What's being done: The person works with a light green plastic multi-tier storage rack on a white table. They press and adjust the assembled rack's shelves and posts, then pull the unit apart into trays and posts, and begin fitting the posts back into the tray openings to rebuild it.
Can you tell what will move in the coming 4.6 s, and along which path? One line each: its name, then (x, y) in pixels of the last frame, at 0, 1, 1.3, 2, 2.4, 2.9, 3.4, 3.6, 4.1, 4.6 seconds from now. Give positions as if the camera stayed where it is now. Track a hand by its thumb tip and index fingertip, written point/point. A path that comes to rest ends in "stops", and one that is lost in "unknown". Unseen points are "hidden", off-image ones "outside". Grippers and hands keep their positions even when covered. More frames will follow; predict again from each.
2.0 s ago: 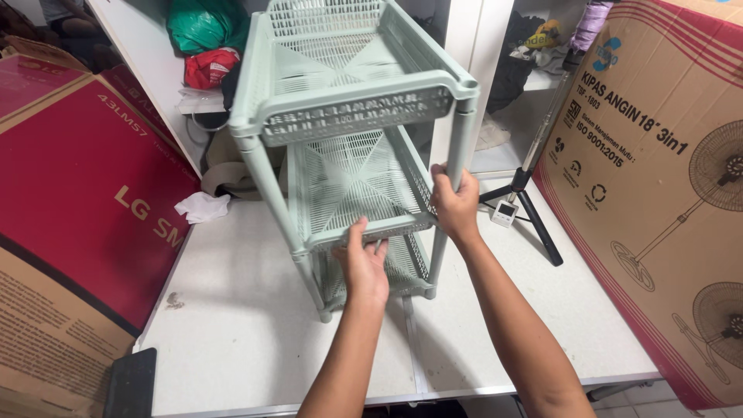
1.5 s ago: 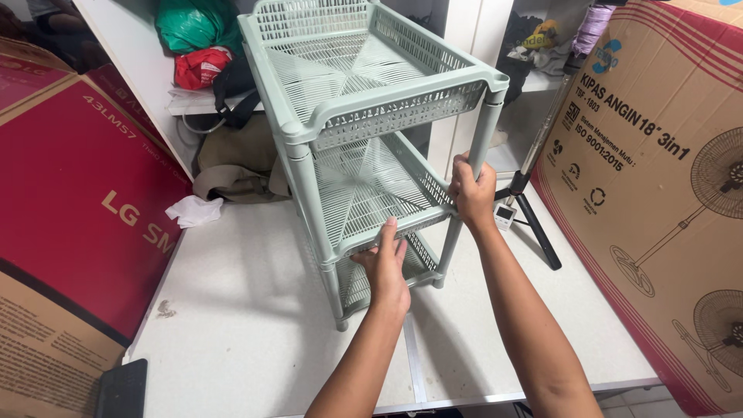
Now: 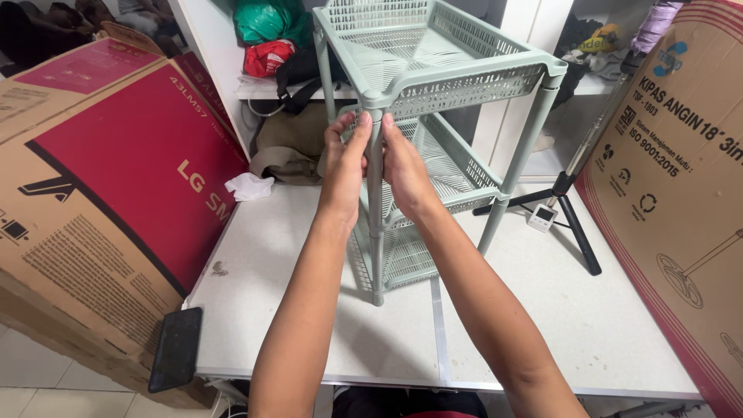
light green plastic storage rack: (424, 180) (419, 174) (423, 171) (421, 173) (417, 174) (420, 178) (408, 174) (404, 171) (395, 169) (398, 171)
light green perforated tray: (416, 53) (417, 61) (418, 61) (418, 54) (416, 56) (418, 58) (417, 57) (409, 54) stops
left hand: (363, 119)/(357, 118) (360, 125)/(376, 154) (360, 124)/(374, 153) (356, 110)/(371, 138) (369, 110)/(360, 99) (375, 117)/(371, 118) (361, 116)/(358, 103) (325, 112)/(329, 102) (304, 86)/(327, 85) (304, 85)/(335, 92)
right hand: (390, 120)/(362, 134) (387, 118)/(363, 149) (387, 117)/(365, 160) (385, 118)/(364, 162) (397, 142)/(376, 148) (444, 130)/(434, 131) (430, 133)/(419, 133) (499, 119)/(500, 111) (513, 100)/(509, 82) (516, 99)/(510, 83)

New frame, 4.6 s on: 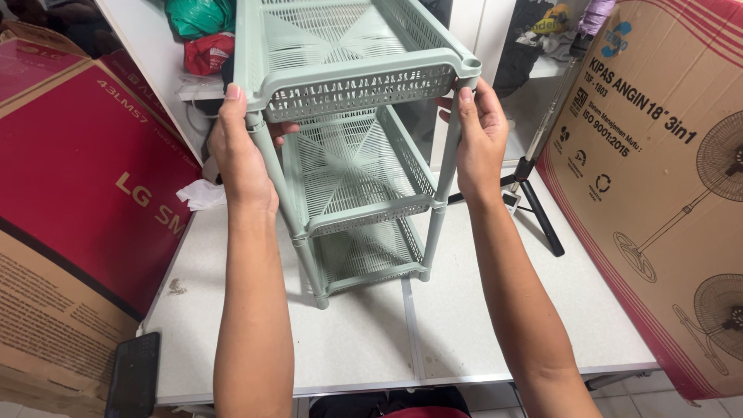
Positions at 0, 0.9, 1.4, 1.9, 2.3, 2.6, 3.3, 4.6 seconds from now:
light green plastic storage rack: (351, 174) (349, 175) (366, 174) (372, 177) (369, 176) (369, 176) (367, 180) (365, 169)
light green perforated tray: (342, 49) (344, 52) (353, 50) (352, 49) (349, 45) (348, 46) (344, 43) (369, 5)
left hand: (229, 89)/(269, 93) (248, 125)/(260, 126) (305, 126)/(305, 116) (279, 109)/(298, 109) (278, 80)/(321, 87) (295, 80)/(305, 74) (291, 78)/(310, 66) (316, 151)/(286, 90)
right hand: (466, 90)/(459, 73) (476, 90)/(471, 80) (499, 76)/(498, 63) (399, 123)/(394, 119) (419, 80)/(399, 100) (430, 56)/(406, 74) (384, 62)/(368, 68) (403, 140)/(374, 107)

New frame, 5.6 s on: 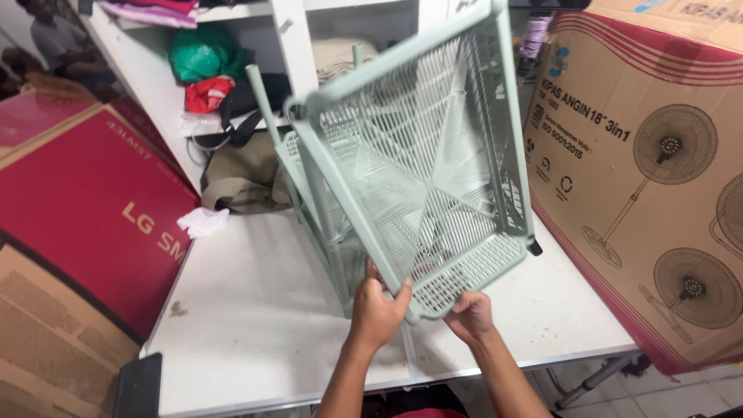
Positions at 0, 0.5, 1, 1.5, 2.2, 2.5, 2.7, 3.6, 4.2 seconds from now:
light green perforated tray: (424, 186) (504, 222) (584, 271) (638, 295) (656, 266) (661, 257) (663, 256) (653, 257) (652, 257)
left hand: (410, 282)/(391, 250) (444, 282)/(433, 256) (511, 260)/(515, 246) (564, 258)/(555, 236) (581, 250)/(578, 214) (582, 244)/(578, 210) (582, 243)/(576, 210) (575, 243)/(570, 208) (570, 243)/(567, 211)
right hand: (463, 307)/(436, 271) (581, 330)/(596, 317) (613, 374)/(623, 349) (620, 398)/(641, 384) (631, 350)/(660, 342) (635, 340)/(663, 334) (635, 335)/(668, 330) (635, 334)/(675, 328) (636, 335)/(677, 330)

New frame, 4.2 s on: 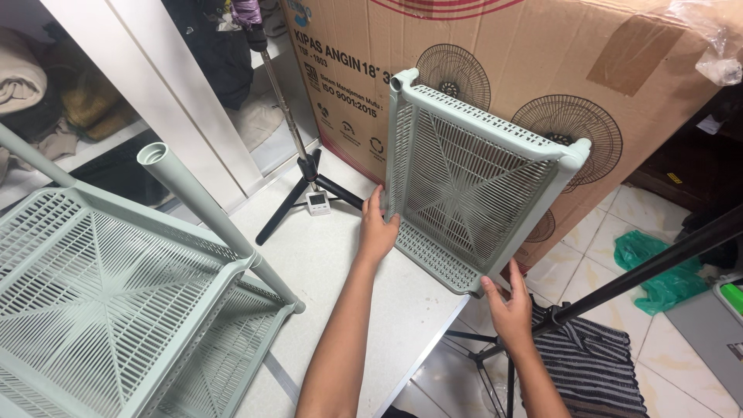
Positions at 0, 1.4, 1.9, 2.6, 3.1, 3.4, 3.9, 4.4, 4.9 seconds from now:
light green plastic storage rack: (102, 302) (102, 302) (102, 302) (102, 302) (96, 312) (101, 309) (102, 313) (78, 347) (38, 364)
left hand: (397, 215)/(379, 182) (403, 253)/(411, 242) (238, 393)/(240, 382) outside outside/(131, 409) (147, 411)/outside (159, 401)/(165, 393) outside (193, 410)/outside
right hand: (484, 279)/(507, 253) (431, 287)/(427, 273) (303, 332)/(298, 320) (243, 380)/(244, 346) (249, 389)/(243, 357) (248, 391)/(241, 358) (249, 393)/(243, 359) (252, 394)/(242, 360) (244, 410)/(231, 378)

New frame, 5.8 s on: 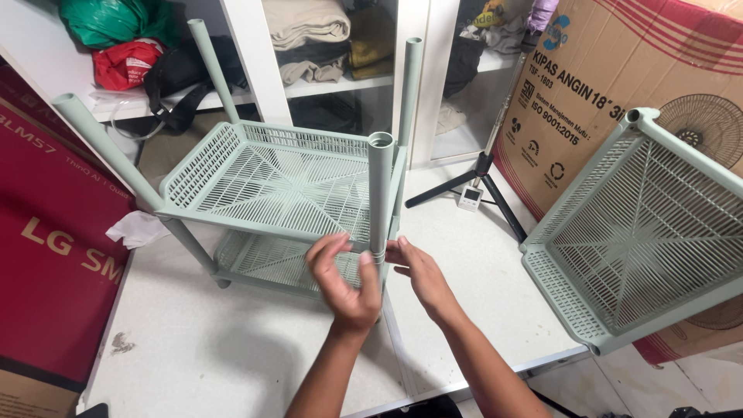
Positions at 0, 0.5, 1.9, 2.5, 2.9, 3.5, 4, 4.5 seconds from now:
light green plastic storage rack: (290, 192) (288, 189) (316, 169) (323, 161) (325, 159) (323, 161) stops
left hand: (365, 255)/(338, 239) (403, 203)/(407, 193) (450, 157)/(445, 169) (452, 157)/(445, 169) (458, 152)/(462, 159) (457, 151)/(435, 171) (456, 148)/(447, 156) (451, 152)/(444, 169)
right hand: (407, 241)/(385, 246) (394, 242)/(376, 234) (414, 207)/(402, 210) (431, 191)/(407, 210) (436, 191)/(413, 223) (432, 198)/(408, 215) (431, 207)/(410, 218) (428, 209)/(410, 216)

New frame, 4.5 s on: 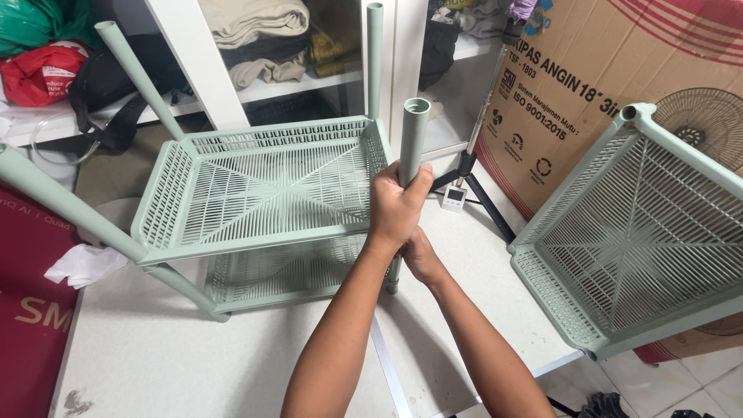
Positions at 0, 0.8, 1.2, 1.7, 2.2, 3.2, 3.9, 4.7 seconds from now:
light green plastic storage rack: (276, 192) (277, 193) (278, 192) (276, 192) (280, 194) (244, 232) (244, 219) (246, 219)
left hand: (429, 167)/(422, 187) (432, 173)/(425, 179) (428, 170)/(424, 187) (428, 174)/(424, 192) (433, 177)/(426, 190) (420, 170)/(415, 191) (419, 164)/(413, 179) (416, 156)/(412, 178)
right hand: (407, 224)/(388, 229) (408, 214)/(385, 227) (411, 216)/(382, 232) (412, 221)/(389, 239) (413, 214)/(387, 240) (400, 215)/(371, 233) (398, 211)/(370, 228) (394, 206)/(373, 220)

